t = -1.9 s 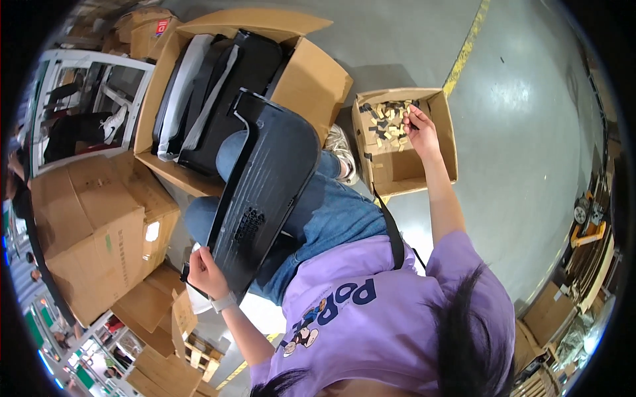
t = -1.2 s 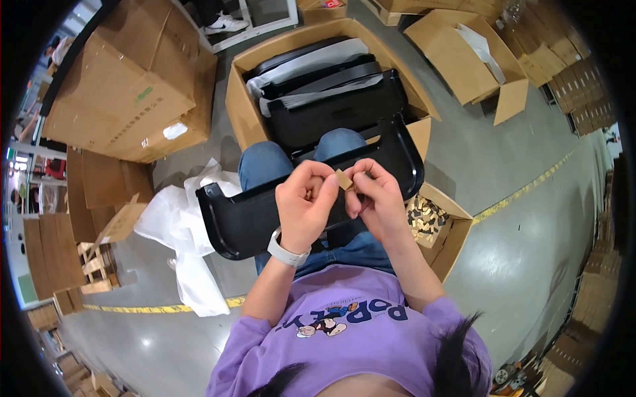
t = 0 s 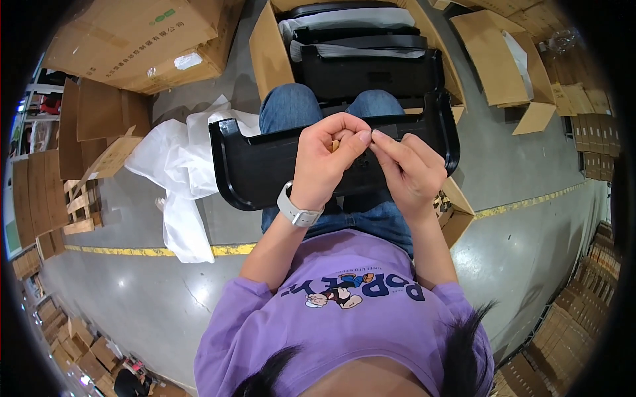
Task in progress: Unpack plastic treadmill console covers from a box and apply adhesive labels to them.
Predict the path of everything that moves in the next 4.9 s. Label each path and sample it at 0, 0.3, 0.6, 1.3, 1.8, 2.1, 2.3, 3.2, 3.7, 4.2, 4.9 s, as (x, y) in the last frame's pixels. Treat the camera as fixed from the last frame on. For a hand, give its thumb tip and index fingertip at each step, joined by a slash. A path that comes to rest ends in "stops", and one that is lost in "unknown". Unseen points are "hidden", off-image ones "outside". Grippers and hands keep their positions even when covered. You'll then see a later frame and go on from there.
black plastic console cover: (343, 164) (343, 164) (343, 164) (343, 164) (343, 164) (343, 164) (343, 164) (343, 164) (343, 164) (343, 164) (336, 150)
small black adhesive label: (372, 137) (370, 132) (369, 132) (368, 133) (374, 136) (391, 127) (391, 127) (370, 153) (368, 157) (366, 159) (364, 152)
tan label backing paper: hidden hidden hidden hidden (367, 137) (353, 126) (341, 141) (338, 152) (314, 165) hidden hidden
left hand: (367, 133)/(368, 136) (365, 130)/(366, 133) (364, 129)/(366, 131) (364, 128)/(367, 130) (362, 135)/(362, 135) (338, 124)/(340, 127) (327, 125)/(330, 132) (364, 147)/(361, 154) (317, 129)/(324, 150) (321, 129)/(326, 149) (329, 155)/(325, 161)
right hand: (376, 145)/(378, 132) (368, 143)/(373, 129) (366, 143)/(371, 126) (365, 144)/(369, 127) (385, 134)/(377, 132) (409, 127)/(399, 125) (407, 131)/(399, 129) (378, 148)/(378, 148) (373, 153)/(376, 152) (371, 154)/(375, 154) (368, 156)/(387, 151)

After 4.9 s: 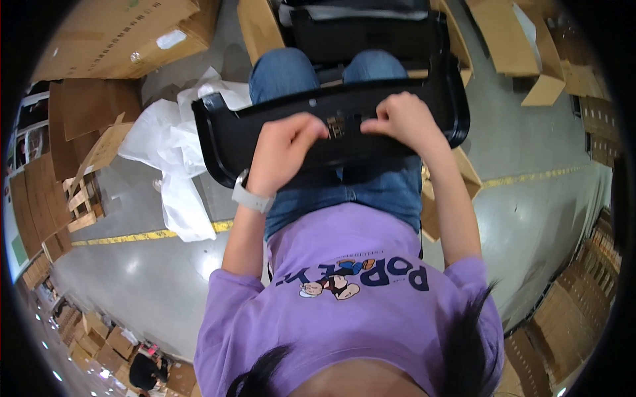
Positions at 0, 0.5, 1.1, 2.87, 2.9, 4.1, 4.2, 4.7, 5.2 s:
black plastic console cover: (358, 7) (358, 7) (358, 7) (370, 6) (372, 8) (348, 126) (348, 124) (349, 132) (349, 132)
small black adhesive label: hidden hidden hidden (426, 165) (427, 167) (436, 140) (420, 122) (383, 130) (380, 134)
left hand: (325, 132)/(321, 138) (296, 172)/(267, 160) unknown
right hand: (370, 130)/(390, 125) (541, 128)/(532, 140) (400, 115)/(400, 124) (431, 160)/(428, 152) (432, 159)/(428, 152) (443, 142)/(435, 132) (430, 125)/(422, 113) (392, 130)/(390, 115) (392, 130)/(382, 124)

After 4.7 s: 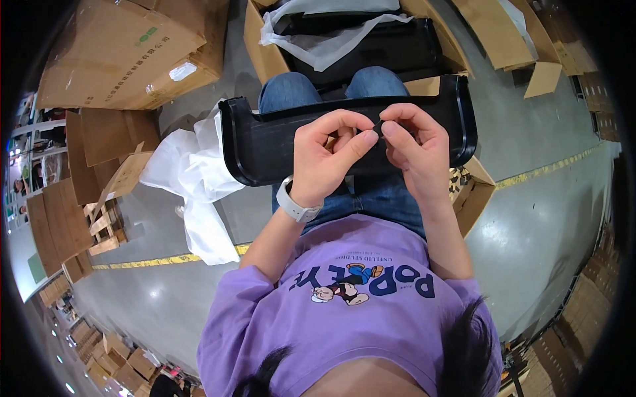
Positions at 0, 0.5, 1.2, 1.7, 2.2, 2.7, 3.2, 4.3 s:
small black adhesive label: (379, 129) (376, 133) (370, 130) (374, 129) (365, 130) (393, 113) (370, 123) (376, 136)
tan label backing paper: hidden hidden hidden hidden hidden (340, 132) (342, 136) (336, 147)
left hand: (373, 138)/(368, 130) (371, 139)/(371, 131) (369, 136)/(369, 129) (370, 137)/(368, 128) (364, 136)/(362, 132) (327, 138)/(323, 132) (342, 140)/(342, 138) (359, 135)/(358, 143)
right hand: (387, 128)/(384, 115) (386, 128)/(377, 124) (379, 126)/(374, 120) (383, 122)/(376, 115) (369, 129)/(367, 123) (405, 116)/(398, 113) (377, 134)/(381, 128) (386, 132)/(388, 132)

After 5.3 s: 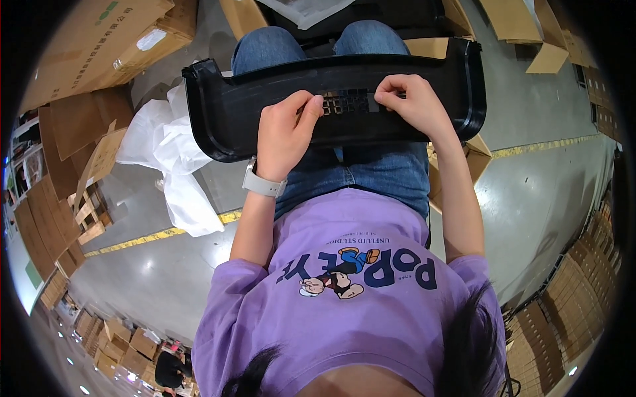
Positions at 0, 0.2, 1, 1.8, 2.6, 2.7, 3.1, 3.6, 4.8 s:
black plastic console cover: (340, 102) (340, 102) (340, 102) (274, 88) hidden hidden hidden hidden hidden
left hand: (322, 99)/(317, 109) (321, 96)/(317, 108) (313, 96)/(318, 103) (246, 136)/(205, 127) unknown
right hand: (381, 96)/(382, 97) (380, 94)/(382, 95) (368, 96)/(393, 95) (574, 125)/(571, 126) (411, 87)/(411, 92) (411, 85)/(410, 90) (412, 114)/(409, 121) (424, 54)/(423, 59) (408, 99)/(404, 97)

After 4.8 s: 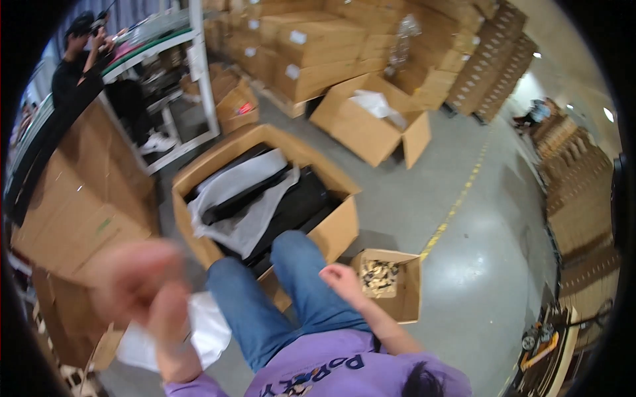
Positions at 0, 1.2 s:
right hand: (325, 274)/(323, 274) (337, 192)/(343, 144)

